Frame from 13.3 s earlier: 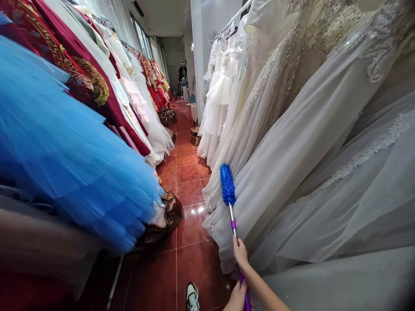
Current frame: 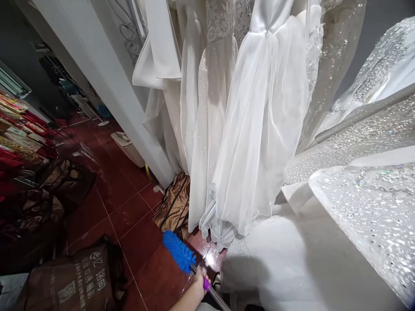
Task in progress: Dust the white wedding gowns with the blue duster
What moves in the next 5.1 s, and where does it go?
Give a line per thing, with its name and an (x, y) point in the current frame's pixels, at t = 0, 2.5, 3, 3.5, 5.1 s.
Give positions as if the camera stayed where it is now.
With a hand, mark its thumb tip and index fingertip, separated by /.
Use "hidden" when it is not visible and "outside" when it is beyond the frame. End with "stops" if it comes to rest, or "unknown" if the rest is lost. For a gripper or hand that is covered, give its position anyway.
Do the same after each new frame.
blue duster with purple and silver handle: (192, 266) outside outside outside outside
left hand: (203, 257)/(205, 270) outside outside unknown

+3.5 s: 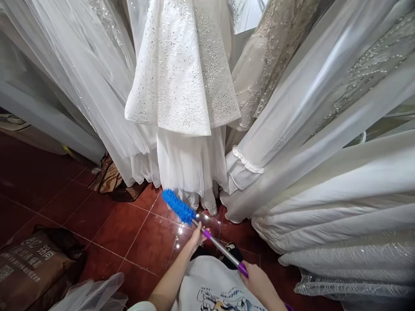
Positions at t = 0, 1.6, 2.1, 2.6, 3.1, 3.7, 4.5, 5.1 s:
blue duster with purple and silver handle: (194, 221) (213, 203) (229, 234) (264, 230) (256, 243) (280, 244) (308, 204) (290, 272)
right hand: (243, 267)/(241, 267) (260, 226)/(260, 230) (299, 244)/(302, 248) (318, 241)/(320, 244) (338, 264)/(334, 265) (370, 301)/(364, 300) outside/(394, 267) outside

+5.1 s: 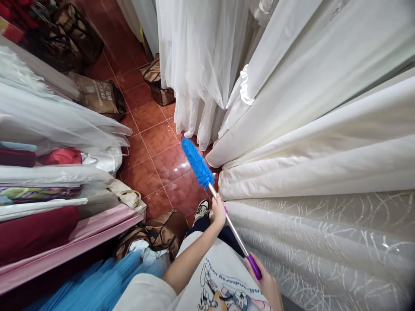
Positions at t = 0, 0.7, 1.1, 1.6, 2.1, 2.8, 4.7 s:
blue duster with purple and silver handle: (210, 185) (221, 199) (239, 203) (247, 238) (270, 231) outside outside
right hand: (248, 263)/(248, 255) (241, 282)/(237, 275) outside/(273, 304) outside outside outside outside

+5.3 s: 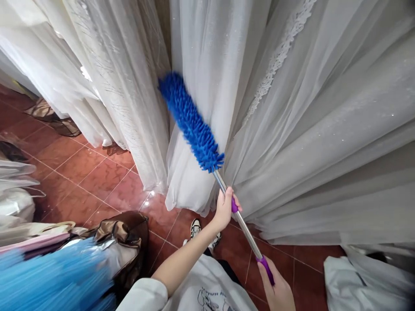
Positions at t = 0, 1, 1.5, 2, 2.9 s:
blue duster with purple and silver handle: (215, 170) (255, 211) (221, 266) (263, 183) (288, 253)
left hand: (229, 189)/(232, 195) (272, 229)/(277, 233) (233, 260)/(239, 266) (293, 205)/(290, 206) (330, 264)/(317, 258)
right hand: (259, 267)/(258, 258) (320, 304)/(312, 288) unknown

